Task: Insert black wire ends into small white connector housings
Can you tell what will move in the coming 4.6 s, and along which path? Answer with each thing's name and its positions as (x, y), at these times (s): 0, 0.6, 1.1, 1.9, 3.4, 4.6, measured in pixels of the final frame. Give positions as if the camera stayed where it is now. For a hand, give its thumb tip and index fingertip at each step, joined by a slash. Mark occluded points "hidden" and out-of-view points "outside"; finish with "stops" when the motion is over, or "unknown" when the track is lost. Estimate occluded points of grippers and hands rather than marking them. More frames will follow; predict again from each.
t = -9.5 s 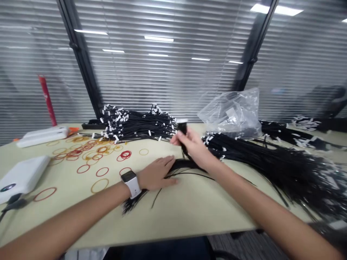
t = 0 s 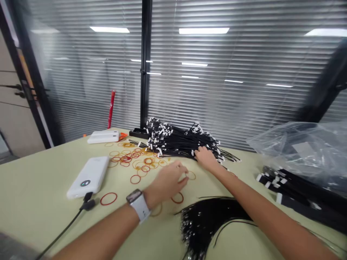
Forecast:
bundle of loose black wires with metal tips: (225, 208) (225, 208) (256, 210) (260, 206) stops
thin black wire harness with white connectors: hidden (201, 160) (208, 167) (222, 180) (232, 190) (238, 194)
left hand: (187, 177)/(189, 174) (184, 165)/(186, 163) unknown
right hand: (194, 156)/(195, 151) (218, 159)/(218, 156) (211, 222)/(210, 227) (220, 200)/(216, 204) (224, 202)/(222, 207) (225, 204)/(224, 210)

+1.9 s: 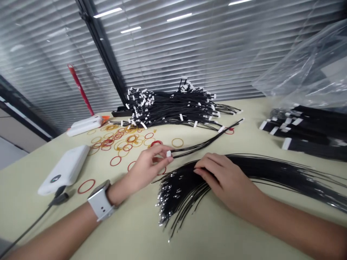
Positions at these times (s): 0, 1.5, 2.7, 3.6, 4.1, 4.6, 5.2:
thin black wire harness with white connectors: (203, 144) (214, 154) (221, 158) (224, 158) stops
left hand: (173, 156)/(176, 152) (177, 166)/(178, 160) (180, 176)/(186, 173) (182, 181)/(188, 174) (182, 182)/(190, 175) stops
right hand: (198, 169)/(195, 172) (205, 168)/(203, 174) (204, 172)/(202, 178) (202, 175)/(203, 182) (201, 174)/(204, 182) (203, 175)/(206, 185) (202, 177)/(206, 185)

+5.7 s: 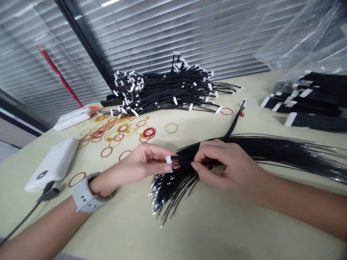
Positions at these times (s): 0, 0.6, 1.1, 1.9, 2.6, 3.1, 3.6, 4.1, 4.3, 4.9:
thin black wire harness with white connectors: (221, 140) (220, 140) (221, 140) (221, 140) (223, 142) (223, 142) (228, 142) stops
left hand: (173, 169)/(182, 163) (172, 171)/(181, 162) (173, 171)/(180, 162) (174, 172)/(183, 163) (176, 173)/(183, 165) (180, 178)/(187, 168) (182, 181)/(192, 170) (183, 175)/(189, 164) (183, 173)/(190, 165) (187, 178)/(194, 170)
right hand: (197, 163)/(202, 171) (197, 163)/(202, 171) (196, 165)/(201, 173) (196, 164)/(201, 172) (193, 163)/(197, 172) (189, 167)/(191, 176) (187, 170)/(193, 182) (191, 166)/(195, 175) (191, 163)/(192, 172) (188, 165)/(193, 174)

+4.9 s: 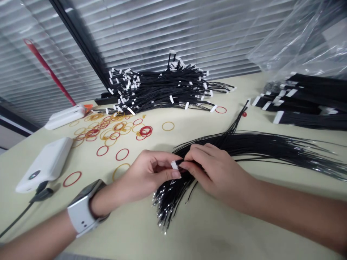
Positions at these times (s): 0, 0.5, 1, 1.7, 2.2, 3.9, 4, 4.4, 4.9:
bundle of loose black wires with metal tips: (239, 144) (239, 144) (239, 144) (239, 144) (220, 145) hidden hidden (231, 145) (243, 143)
thin black wire harness with white connectors: (222, 139) (225, 137) (225, 137) (222, 135) (205, 139) (207, 128) (205, 129) (209, 132) (212, 135)
left hand: (183, 174)/(189, 166) (182, 168)/(189, 160) (184, 173)/(191, 166) (178, 163)/(182, 161) (175, 153)/(176, 150) (164, 141)/(162, 130) (165, 142)/(164, 131) (171, 149)/(173, 141) (173, 153)/(177, 145)
right hand: (184, 161)/(189, 169) (188, 159)/(189, 168) (186, 164)/(189, 175) (191, 152)/(194, 160) (203, 152)/(201, 139) unknown

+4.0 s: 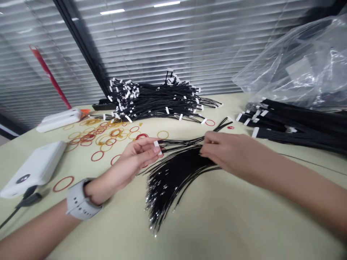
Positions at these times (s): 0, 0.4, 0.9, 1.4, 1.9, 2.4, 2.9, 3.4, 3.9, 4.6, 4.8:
bundle of loose black wires with metal tips: hidden (216, 155) (225, 154) stops
thin black wire harness with white connectors: (195, 140) (198, 143) (201, 145) (203, 145) (206, 146) (206, 146) (207, 147) (208, 148) stops
left hand: (161, 150)/(160, 140) (165, 156)/(168, 150) (167, 160)/(171, 153) (168, 161)/(171, 155) (169, 165)/(173, 159) (170, 167)/(175, 159) (170, 170)/(176, 163) (172, 171)/(179, 162) (171, 167)/(176, 159) (175, 174)/(180, 164) (174, 175)/(180, 164)

